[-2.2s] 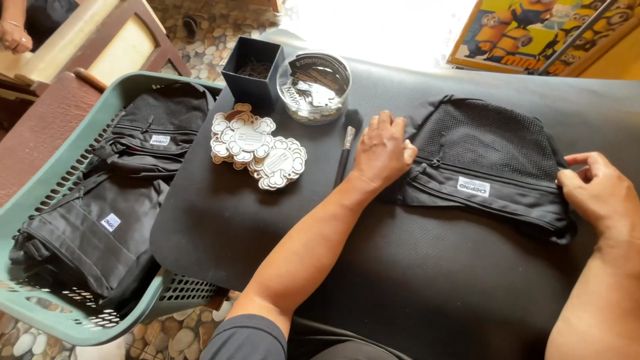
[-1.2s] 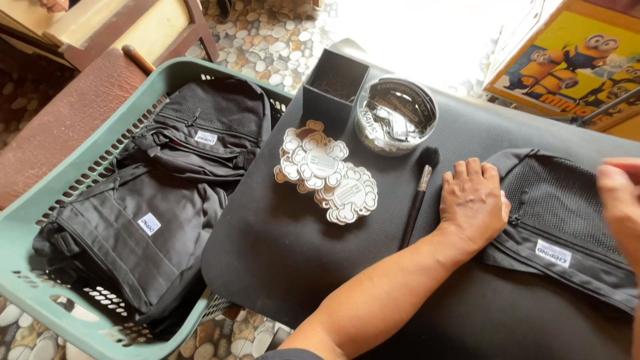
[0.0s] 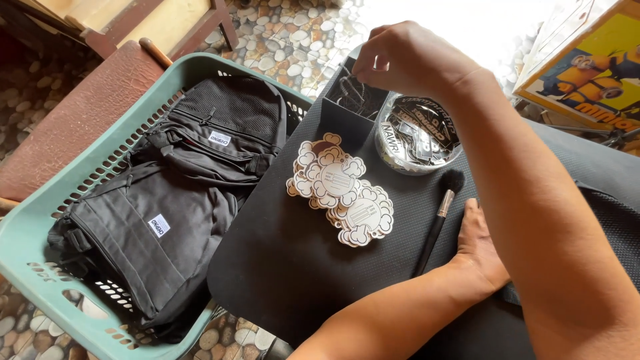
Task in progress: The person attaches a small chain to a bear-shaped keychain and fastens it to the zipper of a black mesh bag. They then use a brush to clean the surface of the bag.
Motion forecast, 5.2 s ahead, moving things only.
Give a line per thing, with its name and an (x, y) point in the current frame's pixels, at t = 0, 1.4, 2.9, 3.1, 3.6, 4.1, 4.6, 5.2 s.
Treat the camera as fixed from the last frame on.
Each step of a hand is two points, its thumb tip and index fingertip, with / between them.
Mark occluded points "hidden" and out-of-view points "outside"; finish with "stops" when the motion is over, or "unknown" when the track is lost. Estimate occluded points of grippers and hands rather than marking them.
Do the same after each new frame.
small metal ball chain: (375, 66) (557, 233) (561, 231) (561, 231) (565, 232) (591, 239) (634, 243) (591, 240)
brown and white bear-shaped keychain tag: (335, 179) (335, 179) (338, 180) (336, 178) (342, 175) (530, 226) (589, 234) (553, 220)
left hand: (504, 229)/(512, 236) (502, 204)/(500, 197) (351, 209)/(335, 161) (350, 207)/(336, 157) (356, 205)/(339, 152) (511, 260)/(547, 207) (585, 241)/(583, 201) (539, 220)/(528, 229)
right hand: (363, 75)/(360, 80) (562, 243)/(563, 236) (563, 245)/(563, 240) (563, 246)/(563, 241) (566, 247)/(566, 242) (602, 255)/(584, 243) (606, 251)/(607, 254) (601, 255)/(600, 236)

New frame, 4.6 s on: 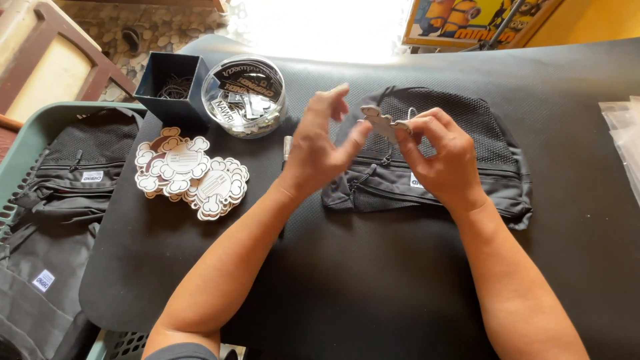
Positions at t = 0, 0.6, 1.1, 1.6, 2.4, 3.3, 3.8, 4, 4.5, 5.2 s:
small metal ball chain: (411, 114) (387, 127) (387, 132) (385, 136) (387, 136) (366, 150) stops
brown and white bear-shaped keychain tag: (383, 122) (367, 125) (365, 125) (367, 127) stops
left hand: (371, 128)/(351, 95) (350, 129)/(353, 141) (351, 129)/(355, 140) (354, 131)/(358, 141) (361, 142)/(357, 138) (358, 138)/(358, 137) (357, 136)/(359, 138) (358, 136)/(361, 138) (361, 138)/(362, 140) (362, 155)/(368, 141)
right hand: (396, 130)/(400, 133) (401, 136)/(389, 120) (398, 129)/(397, 122) (398, 136)/(393, 129) (396, 135)/(395, 130) (365, 151)/(371, 151) stops

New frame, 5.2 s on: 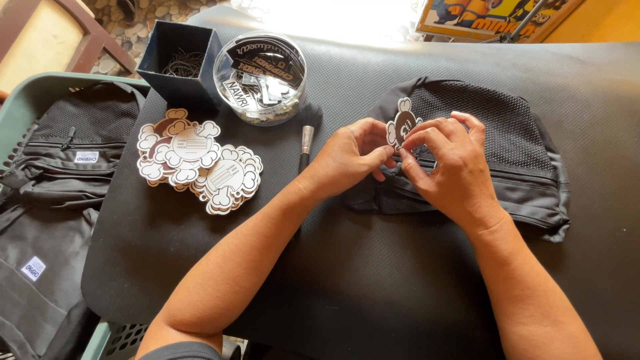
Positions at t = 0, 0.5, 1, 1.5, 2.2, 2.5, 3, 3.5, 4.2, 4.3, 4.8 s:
small metal ball chain: (398, 148) (397, 149) (398, 150) (397, 153) (396, 157) (395, 160) (396, 164) (400, 169) (385, 167) (383, 166) (379, 167)
brown and white bear-shaped keychain tag: (403, 124) (402, 124) (403, 125) (398, 126) (409, 126) (407, 150) stops
left hand: (391, 152)/(398, 137) (395, 151)/(397, 138) (393, 153)/(397, 140) (389, 158)/(397, 143) (384, 155)/(397, 132) (386, 159)/(398, 135) (390, 170)/(383, 165) (383, 182)/(380, 179) (381, 170)/(373, 171) (381, 171)/(376, 170) (381, 165)/(377, 163)
right hand: (401, 148)/(408, 148) (397, 153)/(403, 150) (405, 152)/(405, 145) (422, 146)/(413, 144) (423, 148)/(408, 134) (397, 174)/(398, 141) (407, 155)/(410, 147) (418, 150)/(421, 146) (390, 176)/(390, 159) (383, 173)/(387, 162) (375, 177)/(385, 174)

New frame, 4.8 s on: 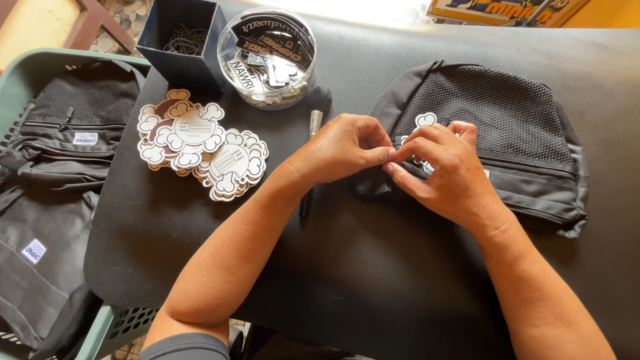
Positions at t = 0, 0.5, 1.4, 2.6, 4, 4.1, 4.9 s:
small metal ball chain: (391, 156) (392, 156) (395, 150) (395, 153) (391, 164) (391, 164) (405, 156)
left hand: (393, 154)/(388, 152) (387, 156)/(390, 151) (385, 149)/(379, 148) (385, 148)/(381, 147) (383, 169)/(384, 157) (384, 169)/(385, 160) (387, 157)/(385, 158)
right hand: (387, 167)/(397, 164) (391, 159)/(399, 159) (407, 156)/(406, 143) (402, 160)/(401, 149) (394, 168)/(397, 158) (395, 169)/(399, 158) (434, 188)/(446, 170)

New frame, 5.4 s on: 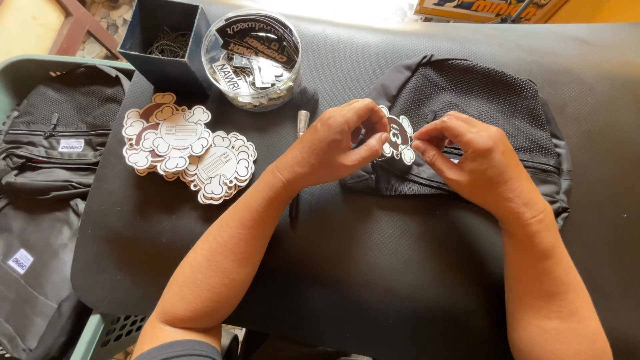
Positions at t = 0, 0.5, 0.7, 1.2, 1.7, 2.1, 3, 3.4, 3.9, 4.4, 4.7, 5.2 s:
small metal ball chain: (402, 142) (397, 146) (395, 146) (398, 140) (398, 129) (404, 133) (405, 135) (405, 131) stops
brown and white bear-shaped keychain tag: (395, 135) (397, 135) (406, 133) (401, 157) stops
left hand: (385, 137)/(380, 137) (390, 135)/(385, 132) (388, 143)/(383, 139) (395, 140)/(392, 139) (396, 131)/(390, 115) (400, 134)/(393, 117) (402, 134)/(395, 113) (406, 141)/(404, 129) (401, 139)/(402, 135) (398, 136)/(397, 135) (401, 139)/(401, 134) (403, 145)/(402, 129)
right hand: (416, 148)/(417, 143) (410, 156)/(406, 151) (411, 155)/(400, 144) (411, 151)/(400, 139) (410, 142)/(406, 132) (404, 138)/(415, 137) (402, 144)/(407, 110) (405, 137)/(410, 133) (413, 135)/(411, 119) (404, 139)/(403, 118) (408, 133)/(407, 128) (415, 126)/(416, 126)

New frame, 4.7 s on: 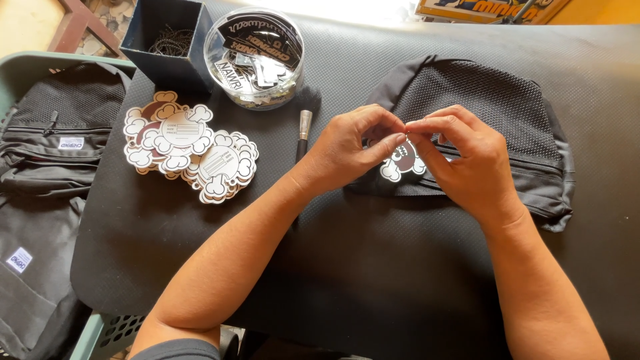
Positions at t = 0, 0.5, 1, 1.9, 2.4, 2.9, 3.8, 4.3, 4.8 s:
small metal ball chain: (406, 131) (410, 127) (413, 127) (412, 130) (403, 136) (409, 146) (413, 129) (406, 129) (394, 135)
brown and white bear-shaped keychain tag: (401, 157) (399, 156) (401, 156) (401, 155) (401, 157) (400, 158) (408, 147) (406, 151) (398, 153)
left hand: (404, 139)/(404, 135) (406, 146)/(405, 129) (405, 139)/(400, 140) (399, 141)/(395, 141) (400, 144)/(396, 144) (404, 145)/(399, 144) (401, 141)/(401, 137) (393, 149)/(392, 146) (392, 149)/(386, 152)
right hand: (411, 133)/(410, 128) (418, 126)/(419, 126) (426, 120)/(426, 121) (445, 114)/(438, 105) (408, 141)/(402, 131) (415, 155)/(409, 155) (430, 139)/(420, 127) (419, 140)/(407, 127) (399, 148)/(389, 133)

